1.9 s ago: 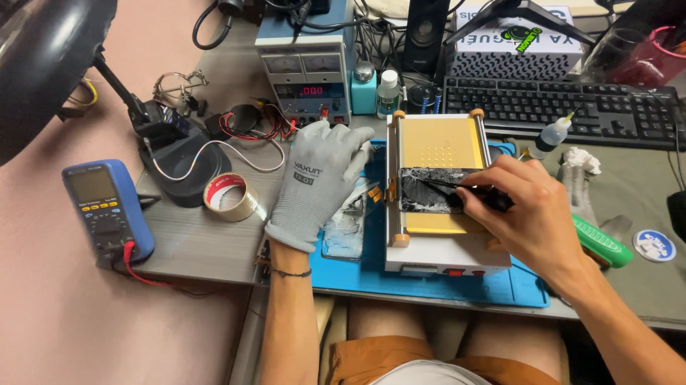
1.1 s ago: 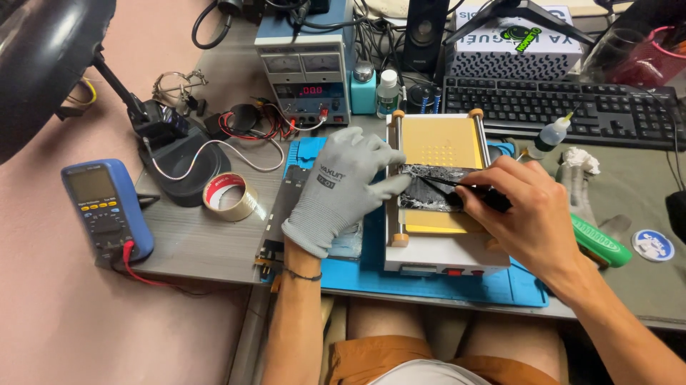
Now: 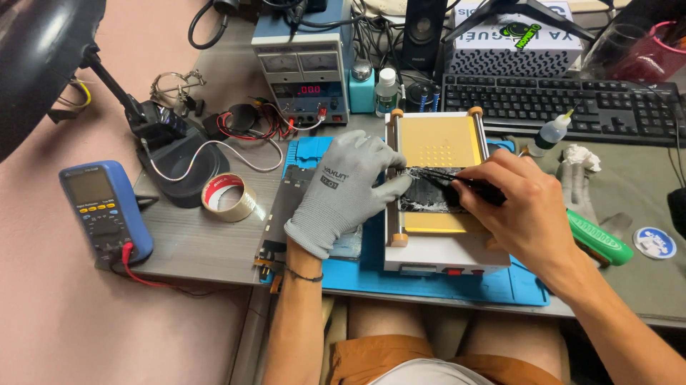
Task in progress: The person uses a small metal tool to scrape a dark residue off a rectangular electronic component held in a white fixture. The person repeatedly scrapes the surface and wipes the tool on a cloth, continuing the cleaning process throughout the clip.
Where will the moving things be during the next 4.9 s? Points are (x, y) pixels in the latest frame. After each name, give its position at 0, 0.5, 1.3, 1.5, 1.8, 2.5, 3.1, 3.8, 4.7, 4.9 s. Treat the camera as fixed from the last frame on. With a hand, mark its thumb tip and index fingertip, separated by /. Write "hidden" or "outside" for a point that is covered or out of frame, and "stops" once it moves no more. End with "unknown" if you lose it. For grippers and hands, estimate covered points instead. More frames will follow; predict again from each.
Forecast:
black metal tweezers: (457, 180) (456, 179) (464, 175) (462, 175) (460, 175) (448, 186) (443, 190) (455, 185) stops
left hand: (405, 173)/(398, 171) (404, 174)/(398, 171) (405, 173)/(399, 173) (397, 165)/(397, 160) (391, 155)/(405, 148) (389, 168)/(387, 170) (382, 174)/(386, 181) (333, 174)/(350, 162) (396, 166)/(390, 171) (413, 175)/(401, 167)
right hand: (459, 185)/(463, 178) (459, 182)/(462, 182) (467, 177)/(470, 177) (462, 178)/(467, 173) (460, 180)/(464, 170) (450, 191)/(451, 180) (441, 198)/(441, 186) (456, 192)/(459, 182) (468, 191)/(469, 178) (471, 193)/(470, 184)

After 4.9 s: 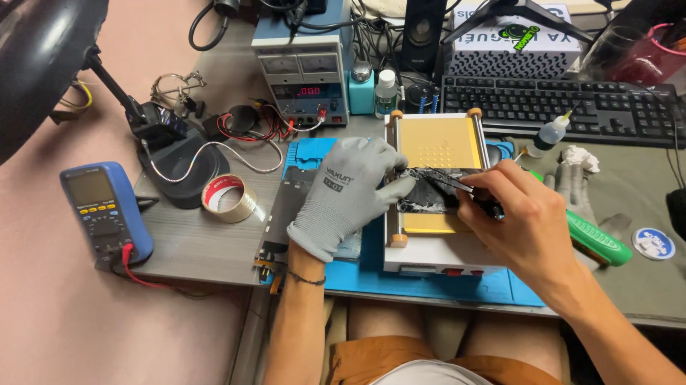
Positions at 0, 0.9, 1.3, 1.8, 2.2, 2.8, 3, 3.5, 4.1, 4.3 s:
left hand: (411, 176)/(400, 169) (410, 180)/(398, 166) (409, 181)/(398, 166) (409, 177)/(398, 171) (410, 179)/(399, 169) (409, 179)/(400, 169) (408, 179)/(400, 168) (396, 162)/(401, 155) (364, 165)/(393, 166) (354, 165)/(345, 173)
right hand: (470, 194)/(468, 186) (461, 188)/(467, 195) (462, 189)/(466, 193) (465, 189)/(468, 185) (463, 190)/(465, 194) (457, 186)/(463, 195) (458, 187)/(464, 193) (468, 181)/(474, 175) (464, 191)/(461, 189) (470, 187)/(468, 183)

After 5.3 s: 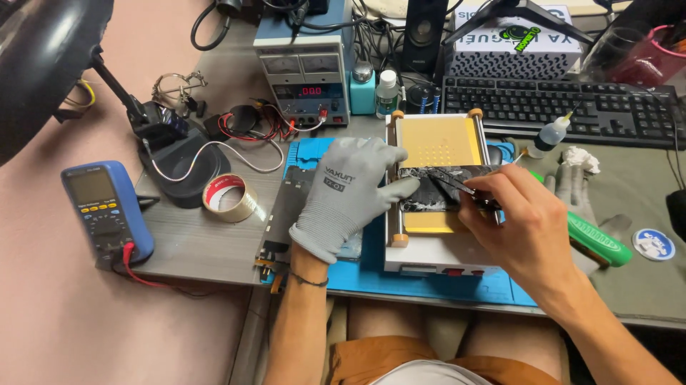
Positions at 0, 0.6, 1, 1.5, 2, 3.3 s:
black metal tweezers: (463, 187) (455, 186) (458, 182) (470, 194) (496, 189) (589, 255)
left hand: (417, 181)/(400, 161) (417, 185)/(403, 166) (416, 177)/(402, 169) (395, 174)/(406, 184) (337, 170)/(351, 163) (412, 154)/(400, 173)
right hand: (473, 191)/(474, 188) (470, 192)/(469, 192) (466, 189)/(469, 186) (465, 198)/(466, 194) (484, 193)/(483, 185) (575, 253)/(575, 239)

